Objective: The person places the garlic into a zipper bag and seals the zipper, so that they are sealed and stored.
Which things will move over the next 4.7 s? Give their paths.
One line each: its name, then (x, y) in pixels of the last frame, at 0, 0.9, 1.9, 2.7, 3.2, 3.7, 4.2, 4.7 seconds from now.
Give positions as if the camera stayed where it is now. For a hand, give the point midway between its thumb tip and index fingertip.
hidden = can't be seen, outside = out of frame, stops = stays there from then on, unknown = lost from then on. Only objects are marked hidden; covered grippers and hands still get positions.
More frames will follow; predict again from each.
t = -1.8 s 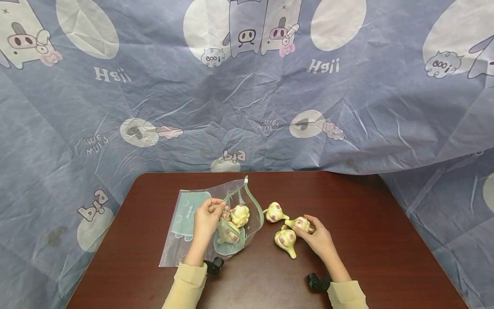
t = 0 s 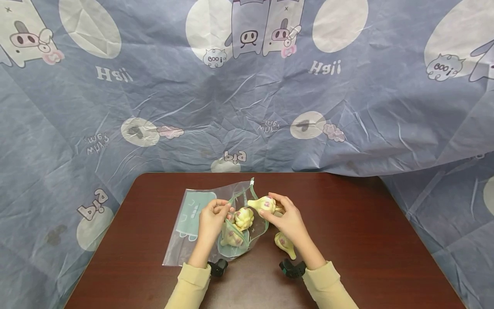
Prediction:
garlic bulb with purple spots: (266, 205) (239, 213) (245, 230) stops
right hand: (270, 204) (241, 211) (254, 211) (296, 210) (297, 225) (290, 235) stops

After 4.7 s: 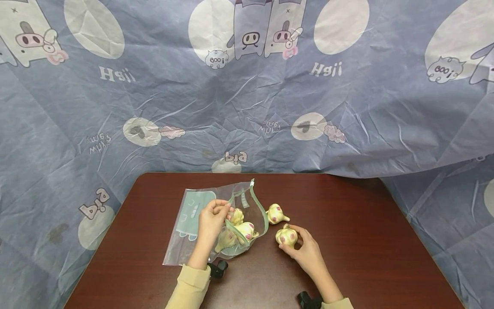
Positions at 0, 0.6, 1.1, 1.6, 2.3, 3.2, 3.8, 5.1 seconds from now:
garlic bulb with purple spots: (286, 236) (284, 220) (262, 210) (246, 212) stops
right hand: (290, 236) (287, 219) (266, 209) (251, 211) (244, 211) (247, 213) (273, 205) (285, 209)

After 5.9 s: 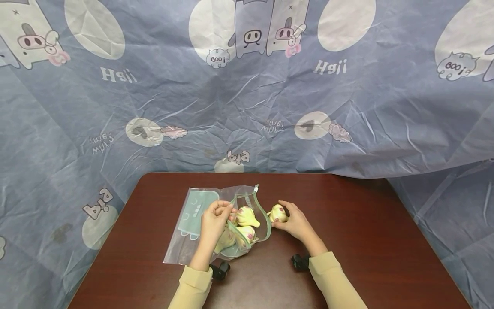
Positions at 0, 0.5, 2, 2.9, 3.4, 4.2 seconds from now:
garlic bulb with purple spots: (278, 215) (281, 215) (255, 212) (238, 221) hidden hidden
right hand: (281, 212) (283, 212) (259, 212) (237, 218) (249, 215) (278, 212)

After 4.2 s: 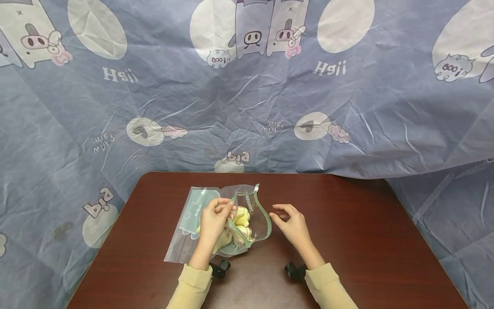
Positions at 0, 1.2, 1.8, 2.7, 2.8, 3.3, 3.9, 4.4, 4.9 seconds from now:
clear zipper bag with green seal: (218, 222) (219, 222) (227, 216) (224, 220) (224, 220) (229, 220) (231, 228) (230, 237) (230, 239)
garlic bulb with purple spots: (243, 234) (242, 232) (238, 226) (240, 233) (240, 233) (241, 237) (242, 244) (244, 250) (247, 256)
garlic bulb with purple spots: (242, 216) (240, 214) (236, 207) (243, 212) (244, 213) (247, 215) (252, 222) (254, 227) (256, 232)
garlic bulb with purple spots: hidden hidden hidden hidden hidden (234, 222) (235, 226) (233, 234) hidden
left hand: (238, 203) (235, 199) (230, 189) (263, 205) (266, 209) (278, 231) (282, 244) (281, 228) (281, 200)
right hand: (277, 211) (268, 214) (257, 201) (263, 208) (266, 210) (279, 220) (281, 229) (280, 238) (281, 236)

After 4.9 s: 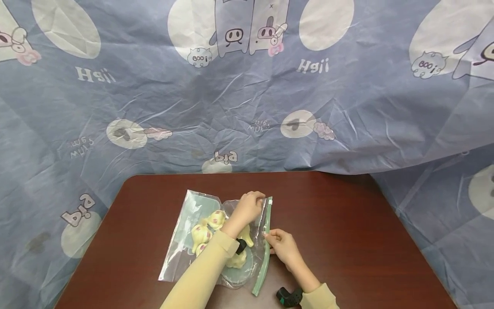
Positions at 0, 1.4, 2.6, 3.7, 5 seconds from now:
left hand: (269, 199) (265, 196) (271, 196) (267, 194) (260, 189)
right hand: (270, 236) (272, 233) (275, 200) (270, 215) (268, 275)

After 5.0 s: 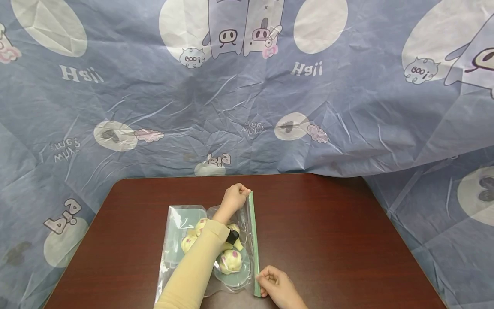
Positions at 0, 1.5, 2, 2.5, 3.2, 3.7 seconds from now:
clear zipper bag with green seal: (210, 249) (216, 248) (225, 243) (238, 235) (241, 234) (244, 234)
garlic bulb with purple spots: (230, 261) (235, 260) (243, 254) (257, 247) (259, 245) (261, 245)
garlic bulb with purple spots: (234, 233) (235, 233) (239, 228) (252, 222) (255, 221) (257, 222)
garlic bulb with purple spots: hidden hidden (226, 240) (240, 232) stops
left hand: (254, 192) (254, 190) (239, 194) (216, 211) (200, 230) (200, 229)
right hand: (262, 280) (266, 241) (275, 233) (291, 228) (295, 230) (298, 228)

